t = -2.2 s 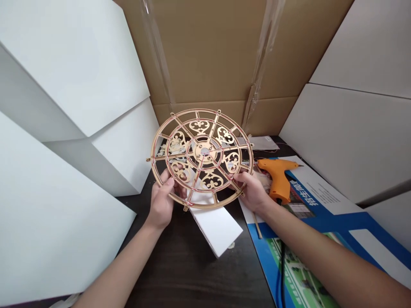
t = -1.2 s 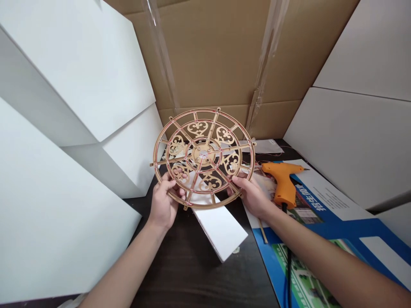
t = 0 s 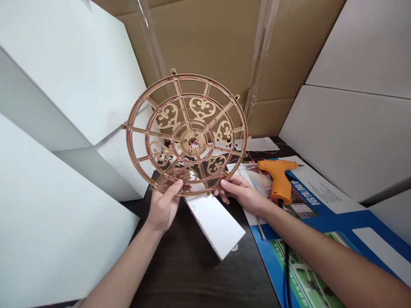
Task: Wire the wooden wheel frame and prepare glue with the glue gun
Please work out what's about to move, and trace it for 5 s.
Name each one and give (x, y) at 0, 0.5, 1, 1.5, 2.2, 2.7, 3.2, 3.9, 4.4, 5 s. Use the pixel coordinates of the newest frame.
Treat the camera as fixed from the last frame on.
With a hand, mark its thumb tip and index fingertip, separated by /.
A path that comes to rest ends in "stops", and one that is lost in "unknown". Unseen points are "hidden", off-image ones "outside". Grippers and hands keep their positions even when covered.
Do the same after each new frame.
round ornate wooden wheel frame with red wire: (193, 140) (209, 145) (210, 146) (209, 146) (210, 148) (207, 150) stops
left hand: (183, 179)/(182, 171) (201, 185)/(198, 175) (206, 189)/(205, 176) (209, 192)/(212, 189) (175, 179)/(180, 169) (168, 174)/(169, 171) (168, 177)/(163, 173) stops
right hand: (220, 181)/(217, 188) (220, 186)/(216, 185) (222, 185)/(221, 186) (223, 184)/(226, 187) (228, 181)/(229, 180) (223, 181)/(226, 181) (223, 183)/(220, 178) (222, 183)/(224, 184) stops

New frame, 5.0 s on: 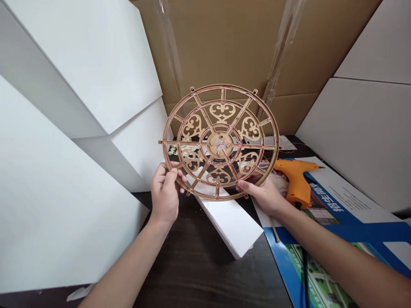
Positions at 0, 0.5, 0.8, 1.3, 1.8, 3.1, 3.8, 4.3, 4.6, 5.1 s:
round ornate wooden wheel frame with red wire: (220, 144) (219, 145) (218, 145) (217, 146) (214, 148) (230, 155) (234, 156) (236, 156) (239, 155) (250, 157)
left hand: (180, 168)/(175, 167) (180, 170)/(175, 165) (179, 173)/(174, 168) (180, 171)/(175, 168) (189, 168)/(179, 166) (208, 185)/(213, 172) (212, 191)/(218, 170) (213, 192)/(218, 170) (213, 194)/(219, 170) (221, 201)/(235, 177)
right hand: (235, 181)/(237, 182) (235, 181)/(235, 181) (233, 181)/(238, 184) (234, 182)/(237, 189) (233, 182)/(230, 181) (230, 174)/(232, 169) (234, 176)/(231, 169) (235, 176)/(235, 172) (238, 176)/(237, 176) (244, 178)/(247, 184)

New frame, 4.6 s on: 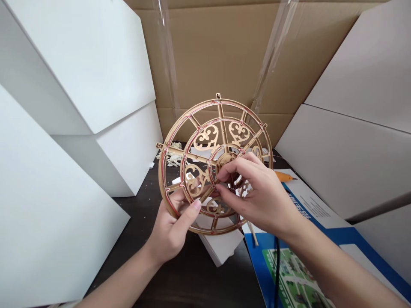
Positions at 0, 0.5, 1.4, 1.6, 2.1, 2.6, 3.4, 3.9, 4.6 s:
round ornate wooden wheel frame with red wire: (225, 164) (234, 166) (234, 167) (235, 167) (227, 165) (226, 163) (230, 164) (226, 165) (231, 168)
left hand: (199, 201)/(206, 177) (206, 207)/(220, 184) (209, 207)/(220, 183) (209, 205)/(221, 183) (204, 203)/(212, 179) (203, 197)/(212, 177) (201, 201)/(209, 181) (200, 195)/(205, 179) (203, 199)/(211, 185)
right hand: (223, 183)/(222, 183) (228, 185)/(230, 192) (241, 189)/(242, 211) (241, 188)/(243, 212) (228, 184)/(227, 192) (225, 182)/(223, 185) (226, 185)/(224, 187) (221, 185)/(218, 187) (213, 194)/(204, 184)

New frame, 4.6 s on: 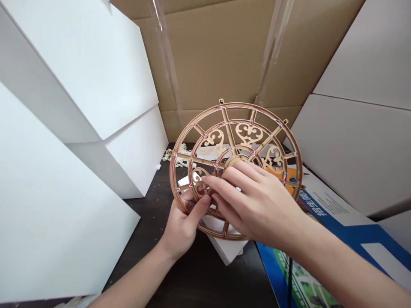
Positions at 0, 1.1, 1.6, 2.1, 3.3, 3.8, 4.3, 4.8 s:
round ornate wooden wheel frame with red wire: (235, 166) (238, 170) (238, 170) (236, 171) (235, 173) stops
left hand: (208, 198)/(215, 184) (204, 195)/(213, 182) (206, 196)/(217, 188) (207, 196)/(220, 199) (210, 197)/(210, 209) (208, 195)/(214, 205) (210, 195)/(214, 205) (209, 197)/(209, 211)
right hand: (218, 192)/(208, 183) (212, 202)/(204, 198) (213, 200)/(203, 198) (215, 201)/(202, 196) (213, 201)/(206, 201) (213, 202)/(206, 200) (213, 201)/(204, 195) (213, 200)/(206, 198)

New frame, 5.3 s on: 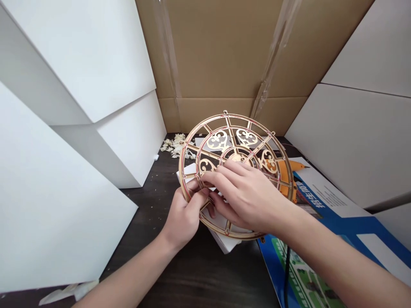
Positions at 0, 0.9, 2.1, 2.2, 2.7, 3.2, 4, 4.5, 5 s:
left hand: (209, 186)/(215, 193) (211, 187)/(217, 191) (214, 189)/(218, 197) (214, 190)/(218, 198) (211, 189)/(213, 202) (215, 192)/(213, 205) (215, 190)/(212, 199) stops
right hand: (213, 191)/(205, 184) (214, 188)/(208, 180) (208, 176)/(209, 166) (207, 176)/(209, 170) (212, 174)/(212, 181) (207, 178)/(210, 177) (210, 180)/(213, 186) (205, 183)/(213, 186) (206, 180)/(209, 183)

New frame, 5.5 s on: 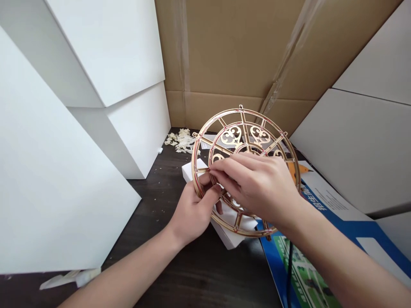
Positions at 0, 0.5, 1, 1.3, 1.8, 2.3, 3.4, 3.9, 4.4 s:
round ornate wooden wheel frame with red wire: (247, 163) (249, 166) (249, 166) (253, 164) (253, 163) (258, 166) (245, 159) (222, 138) (210, 129)
left hand: (225, 182)/(225, 194) (225, 184)/(223, 197) (226, 183)/(226, 197) (228, 186)/(224, 201) (228, 191)/(219, 198) (227, 189)/(221, 201) (217, 176)/(222, 183) (192, 162)/(198, 155) (188, 159)/(194, 149)
right hand: (221, 168)/(219, 172) (218, 173)/(217, 173) (222, 166)/(217, 168) (221, 172)/(219, 175) (215, 182)/(223, 185) (215, 181)/(221, 183) (224, 169)/(230, 173) (314, 130)/(326, 139) (273, 213)/(293, 217)

